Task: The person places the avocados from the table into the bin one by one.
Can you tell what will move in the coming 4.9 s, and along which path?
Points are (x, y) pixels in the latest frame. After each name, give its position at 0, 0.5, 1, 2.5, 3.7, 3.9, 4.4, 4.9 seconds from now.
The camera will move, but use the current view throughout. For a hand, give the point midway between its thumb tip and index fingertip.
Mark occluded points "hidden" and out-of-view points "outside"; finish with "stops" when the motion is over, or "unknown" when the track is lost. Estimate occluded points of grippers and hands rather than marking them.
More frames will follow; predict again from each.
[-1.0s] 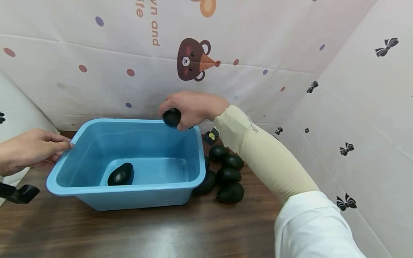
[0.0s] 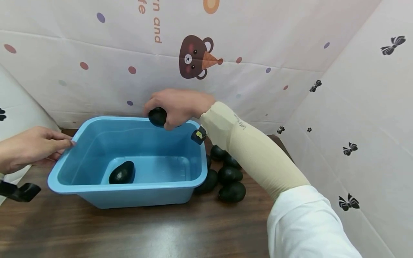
dark green avocado: (158, 117) (149, 118) (138, 120) (108, 124) (129, 155) stops
right hand: (154, 122) (144, 125) (132, 128) (98, 139) (97, 132) (103, 130) (120, 127) (144, 129)

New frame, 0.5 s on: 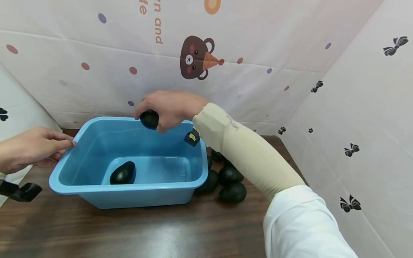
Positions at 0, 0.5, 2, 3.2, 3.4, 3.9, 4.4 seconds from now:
dark green avocado: (150, 119) (138, 120) (109, 125) (130, 156) stops
right hand: (145, 125) (133, 128) (98, 139) (98, 132) (103, 131) (120, 128) (145, 130)

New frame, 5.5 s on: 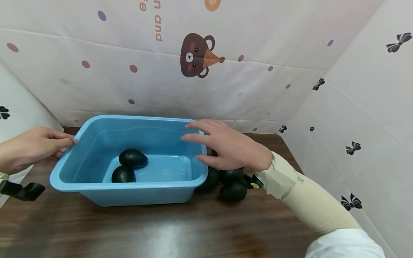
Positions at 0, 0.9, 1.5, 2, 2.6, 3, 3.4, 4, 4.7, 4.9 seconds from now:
dark green avocado: (233, 192) (233, 192) (233, 192) (231, 193) (229, 193) (228, 195) (228, 193) (228, 191) (231, 183) (231, 181)
right hand: (189, 150) (225, 176) (223, 195) (223, 198) (224, 200) (223, 202) unknown

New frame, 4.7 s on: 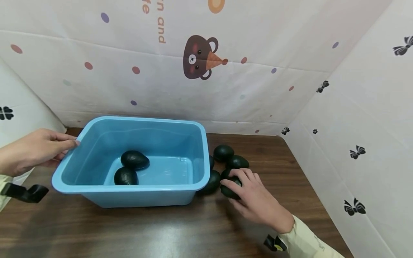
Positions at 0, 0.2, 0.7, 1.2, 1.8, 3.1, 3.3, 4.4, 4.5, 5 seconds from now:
dark green avocado: (233, 188) (233, 185) (235, 180) (237, 176) (237, 171) (230, 158) (229, 157) (209, 148) (206, 146) (194, 141)
right hand: (226, 194) (227, 191) (229, 186) (230, 182) (230, 176) (224, 162) (220, 162) (201, 152) (198, 150) (186, 146)

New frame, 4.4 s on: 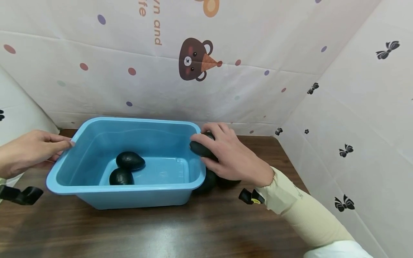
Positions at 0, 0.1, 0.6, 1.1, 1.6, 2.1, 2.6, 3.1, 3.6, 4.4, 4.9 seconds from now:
dark green avocado: (205, 147) (202, 145) (190, 140) (180, 137) (167, 135) (152, 138) (131, 141) (109, 146) (99, 146) (114, 175) (114, 175)
right hand: (197, 151) (194, 149) (183, 145) (171, 143) (159, 143) (142, 145) (121, 148) (98, 153) (87, 152) (94, 149) (106, 148)

